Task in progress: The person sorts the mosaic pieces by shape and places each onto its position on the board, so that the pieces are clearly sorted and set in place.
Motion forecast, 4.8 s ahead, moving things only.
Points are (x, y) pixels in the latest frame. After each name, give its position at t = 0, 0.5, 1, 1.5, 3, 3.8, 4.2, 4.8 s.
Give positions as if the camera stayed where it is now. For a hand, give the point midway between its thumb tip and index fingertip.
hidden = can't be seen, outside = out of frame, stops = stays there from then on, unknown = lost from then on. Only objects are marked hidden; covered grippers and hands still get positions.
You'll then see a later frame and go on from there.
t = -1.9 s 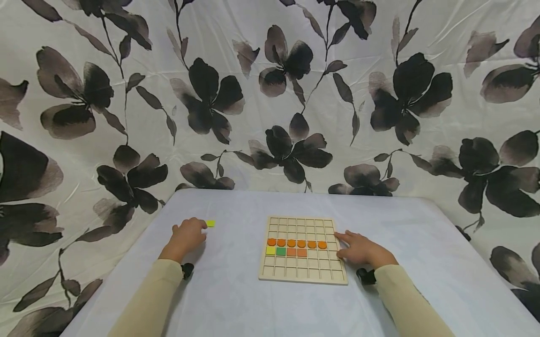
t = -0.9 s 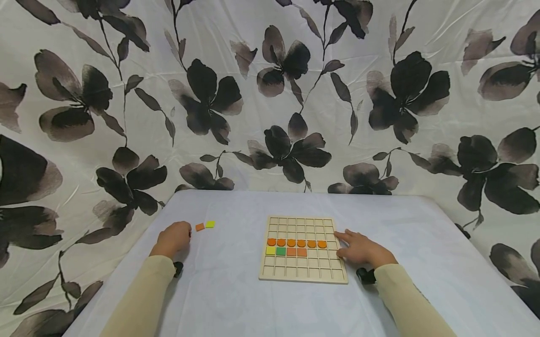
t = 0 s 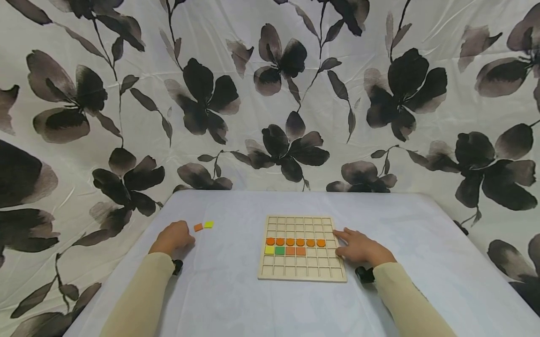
red square tile: hidden (207, 227) (232, 226) (251, 231) (297, 243) (311, 249) stops
left hand: (182, 240) (202, 234) (226, 229) (245, 234) (291, 244) (303, 251) stops

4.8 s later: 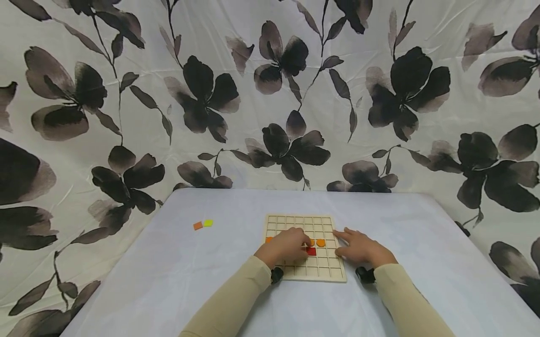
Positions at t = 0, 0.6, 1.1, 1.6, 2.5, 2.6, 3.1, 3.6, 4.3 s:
orange square tile: (197, 226) (197, 226) (197, 226) (197, 226) hidden hidden hidden hidden (214, 226)
left hand: (300, 250) (283, 242) (260, 236) (231, 228) (205, 223) (203, 224) (195, 224) (193, 224) (206, 225)

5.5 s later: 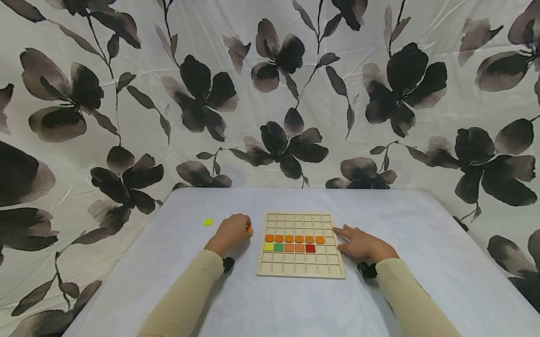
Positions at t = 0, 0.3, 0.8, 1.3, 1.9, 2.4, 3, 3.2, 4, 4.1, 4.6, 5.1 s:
orange square tile: (250, 230) (258, 232) (269, 231) (280, 236) (293, 240) (306, 242) (321, 245) stops
left hand: (243, 230) (253, 232) (264, 235) (275, 237) (286, 241) (299, 244) (311, 248) (311, 248) (311, 246) (307, 242) (279, 231) (260, 228)

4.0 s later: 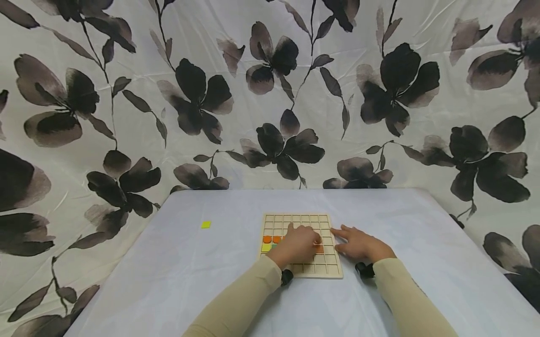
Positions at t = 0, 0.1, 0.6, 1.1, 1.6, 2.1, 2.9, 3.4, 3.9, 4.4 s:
left hand: (308, 246) (304, 242) (276, 232) (257, 229) (241, 226) (225, 224) (208, 220) (204, 221) (202, 225) (201, 227)

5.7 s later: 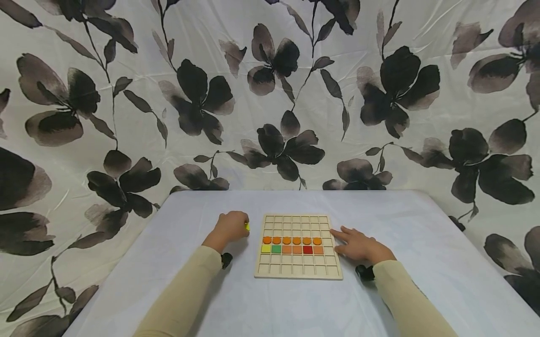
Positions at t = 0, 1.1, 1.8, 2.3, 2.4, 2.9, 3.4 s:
yellow square tile: (247, 227) (279, 236) (294, 240) (309, 243) (312, 243) (321, 244) (328, 248)
left hand: (240, 228) (273, 237) (287, 240) (302, 242) (304, 243) (314, 245) (319, 247)

